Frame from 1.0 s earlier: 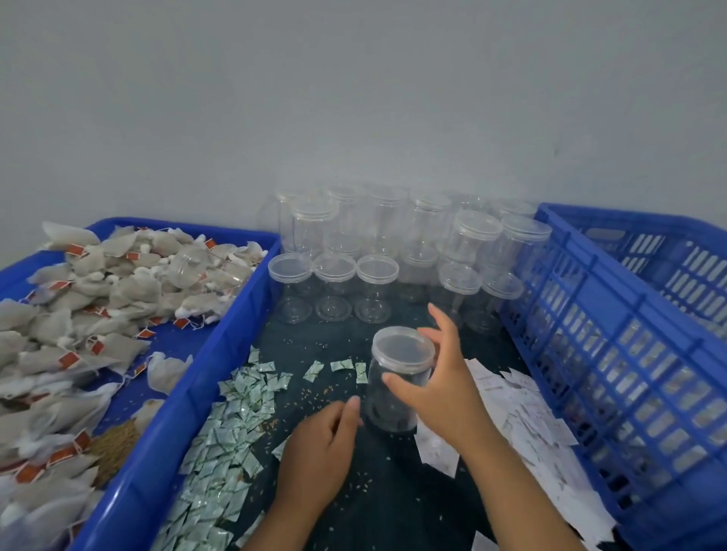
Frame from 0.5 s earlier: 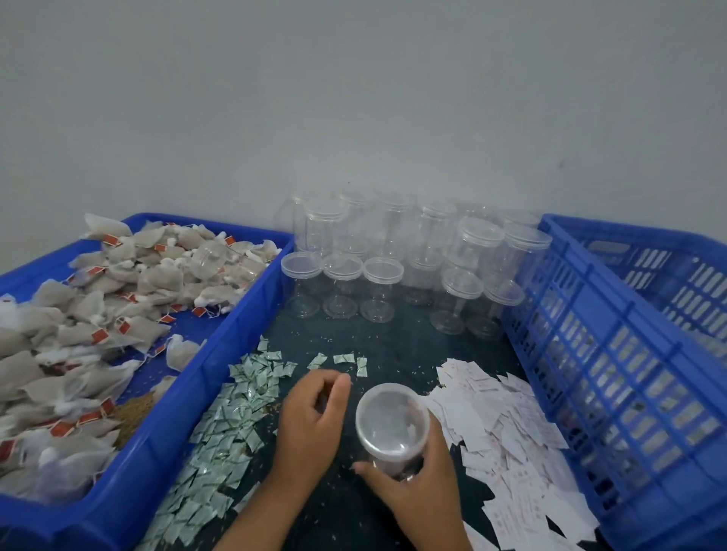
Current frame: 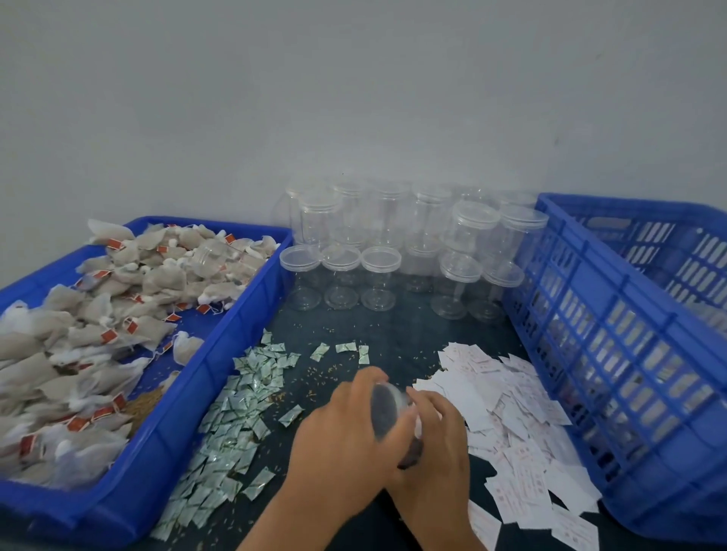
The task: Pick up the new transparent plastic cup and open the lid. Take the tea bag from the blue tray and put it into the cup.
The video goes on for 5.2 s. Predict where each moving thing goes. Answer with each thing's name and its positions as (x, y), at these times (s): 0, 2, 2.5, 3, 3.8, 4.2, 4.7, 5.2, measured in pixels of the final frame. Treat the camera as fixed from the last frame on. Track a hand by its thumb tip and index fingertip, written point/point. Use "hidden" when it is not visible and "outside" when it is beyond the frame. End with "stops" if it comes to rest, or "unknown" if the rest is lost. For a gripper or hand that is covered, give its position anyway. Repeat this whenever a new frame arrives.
clear plastic cup: (398, 437) (399, 421) (400, 418) (401, 416) (393, 413) (394, 414) (384, 419) (392, 416)
round clear plastic lid: (384, 414) (336, 433) stops
bunch of white tea bags: hidden hidden hidden hidden (178, 350) (166, 333) (301, 311) (383, 351)
left hand: (417, 421)/(388, 379) (231, 281)/(235, 296) (237, 308)/(233, 283) (230, 307)/(223, 312) (170, 379)/(151, 381) (168, 336)/(162, 339) (319, 287)/(306, 310) (404, 334)/(384, 349)
right hand: (369, 460)/(393, 401) (359, 464)/(413, 386) unknown

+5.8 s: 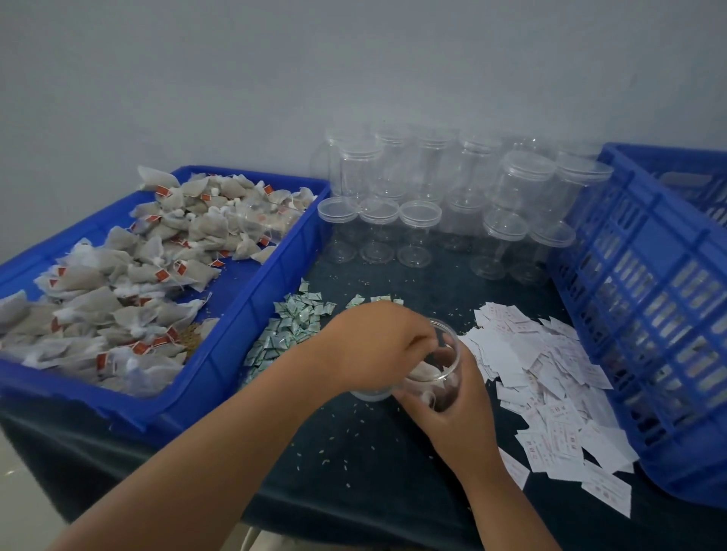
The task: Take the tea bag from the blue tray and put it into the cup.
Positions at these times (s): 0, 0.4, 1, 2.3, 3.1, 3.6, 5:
clear plastic cup: (432, 367) (423, 367) stops
bunch of white tea bags: (425, 378) (423, 383) (418, 380) (421, 390) (419, 392) hidden hidden
white tea bags with red tags: hidden hidden hidden hidden hidden (291, 279) (422, 357)
left hand: (429, 336)/(417, 357) (209, 290)/(209, 296) (155, 396)/(160, 379) (433, 322)/(426, 323) (163, 373)/(174, 375) (298, 271)/(298, 265) (399, 316)/(410, 311)
right hand: (396, 387)/(438, 333) (391, 402)/(433, 337) (390, 400)/(431, 341) (390, 399)/(430, 334) (385, 406)/(427, 342) (386, 406)/(424, 338) (385, 396)/(426, 338)

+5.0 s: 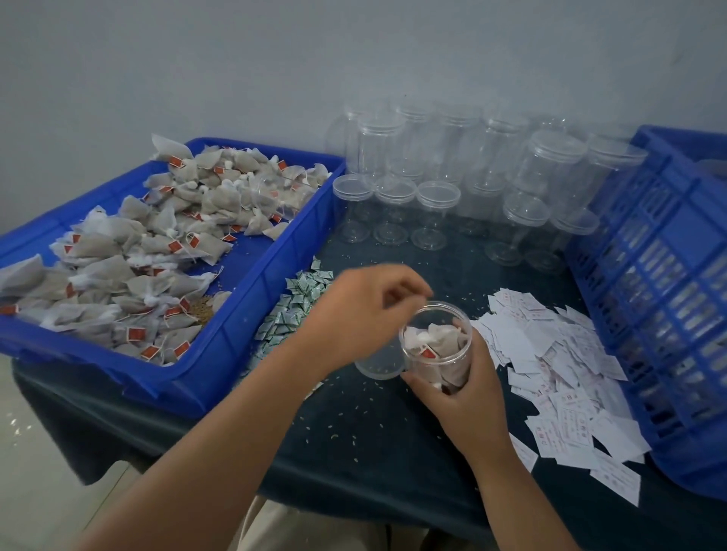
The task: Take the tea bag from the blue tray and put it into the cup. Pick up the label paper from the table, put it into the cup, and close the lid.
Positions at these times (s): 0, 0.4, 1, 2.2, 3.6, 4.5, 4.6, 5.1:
clear plastic cup: (437, 348) (441, 344) (440, 344) (540, 307) (457, 346) (453, 367) (445, 385) (439, 408)
round clear plastic lid: (379, 358) (379, 358) (379, 358) (379, 358) (387, 352) (461, 337) (464, 353) (468, 361)
white tea bags with red tags: (438, 339) (444, 339) (442, 339) (541, 298) (457, 343) hidden hidden hidden
small green sachet: hidden (311, 385) (367, 317) hidden (446, 340) hidden hidden hidden
white paper label: (524, 452) (524, 452) (524, 452) (514, 422) (468, 366) hidden hidden hidden
left hand: (418, 295)/(430, 291) (327, 373)/(316, 367) (372, 318)/(365, 323) (504, 417)/(499, 418) (401, 354)/(383, 323) (512, 385)/(491, 342) (512, 371)/(495, 362) (523, 388)/(495, 376)
right hand: (399, 376)/(443, 319) (405, 371)/(451, 316) (405, 377)/(451, 317) (519, 302)/(543, 283) (417, 373)/(473, 317) (414, 381)/(439, 331) (419, 387)/(438, 338) (424, 395)/(432, 352)

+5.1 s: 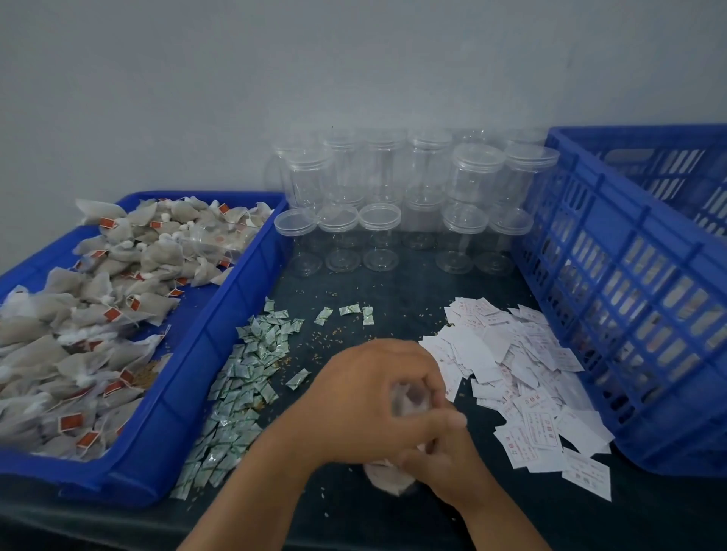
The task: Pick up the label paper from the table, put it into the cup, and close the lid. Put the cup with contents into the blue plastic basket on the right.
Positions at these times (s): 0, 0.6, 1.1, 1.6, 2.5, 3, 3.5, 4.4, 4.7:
clear plastic cup: (398, 443) (398, 428) (390, 401) (550, 345) outside outside hidden hidden hidden
round clear plastic lid: (409, 395) (408, 379) (395, 368) (579, 309) outside outside hidden hidden hidden
white tea bags with red tags: hidden hidden (391, 384) (539, 328) hidden hidden hidden hidden hidden
left hand: (466, 413)/(441, 403) (444, 396)/(435, 361) (394, 366)/(391, 343) (470, 294)/(494, 294) (545, 338)/(549, 346) (544, 343)/(550, 349) (503, 335)/(505, 344) (363, 349)/(349, 370) (355, 344)/(341, 373)
right hand: (383, 430)/(385, 383) (371, 425)/(383, 379) (381, 406)/(394, 352) (528, 359)/(545, 258) outside outside (493, 354)/(495, 377) (362, 249)/(409, 227) (362, 247)/(401, 228)

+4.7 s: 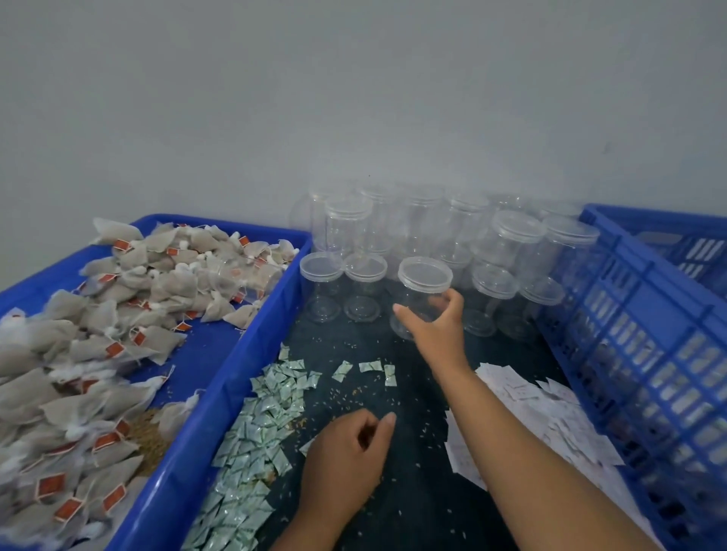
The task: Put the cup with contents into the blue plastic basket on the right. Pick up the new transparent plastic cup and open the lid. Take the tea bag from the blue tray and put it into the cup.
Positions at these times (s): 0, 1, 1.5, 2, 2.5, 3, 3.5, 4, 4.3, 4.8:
clear plastic cup: (418, 301) (433, 475) (461, 431) (450, 442) (436, 444) (430, 446) (411, 459) (419, 452) (416, 457) (412, 447)
round clear plastic lid: (425, 274) (437, 453) (353, 435) (379, 472) (373, 472) stops
white tea bag: (177, 416) (177, 416) (177, 416) (177, 416) (186, 410) (179, 398) (202, 344) (418, 473) (413, 473) (407, 456)
left hand: (390, 417)/(369, 448) (486, 470)/(455, 394) (350, 389)/(360, 402) (379, 431)/(368, 400) (172, 411)/(194, 385) (191, 389)/(168, 413) (220, 318)/(220, 320) (428, 385)/(417, 391) (228, 314)/(232, 294) (254, 327)/(257, 336)
right hand: (396, 304)/(436, 286) (386, 496)/(425, 416) (418, 464)/(477, 405) (411, 489)/(453, 410) (401, 495)/(434, 417) (397, 501)/(426, 421) (379, 510)/(412, 434) (385, 513)/(415, 435) (385, 522)/(413, 434) (377, 526)/(401, 431)

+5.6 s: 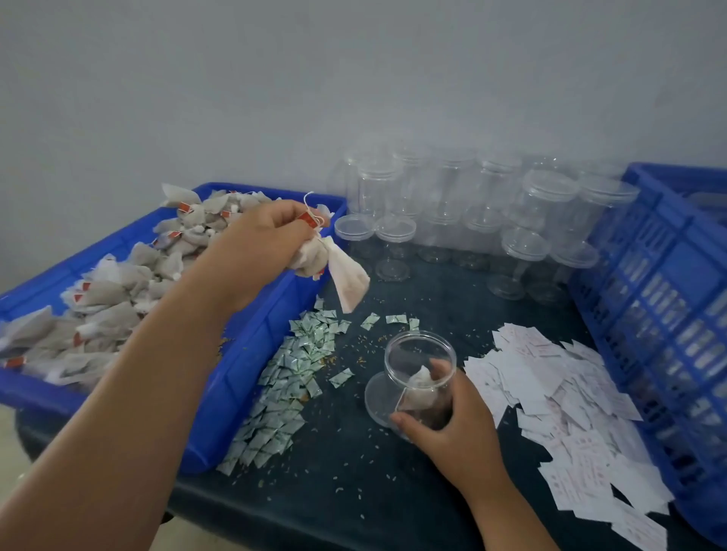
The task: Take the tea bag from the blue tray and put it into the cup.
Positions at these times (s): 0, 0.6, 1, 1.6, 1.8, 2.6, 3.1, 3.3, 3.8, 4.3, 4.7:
clear plastic cup: (418, 381) (422, 383) (426, 383) (428, 382) (425, 382) (421, 383) (417, 383) (418, 383) (423, 382) (451, 371) (455, 367)
bunch of white tea bags: (329, 264) (410, 353) (420, 360) (427, 385) (423, 389) (414, 384) (413, 382) (414, 383) (429, 405) (453, 394) hidden
white tea bags with red tags: hidden hidden hidden hidden hidden (177, 330) (214, 256) (380, 311) (424, 375) (446, 364) (452, 362)
small green sachet: hidden hidden hidden hidden hidden hidden hidden hidden hidden (344, 378) (426, 325)
left hand: (306, 226)/(320, 240) (428, 338)/(436, 311) (420, 329)/(433, 326) (434, 342)/(412, 378) (429, 347)/(428, 376) (189, 339)/(157, 326) (237, 242)/(215, 254) (404, 314)/(384, 310) (425, 356)/(418, 380) (344, 380)/(341, 374) (422, 333)/(422, 327)
right hand: (388, 425)/(419, 367) (391, 422)/(425, 366) (392, 416)/(426, 362) (396, 415)/(425, 372) (398, 421)/(424, 377) (388, 427)/(414, 375) (389, 425)/(417, 373) (392, 427)/(419, 377) (391, 421)/(423, 367) (417, 398)/(453, 357) (414, 393)/(468, 341)

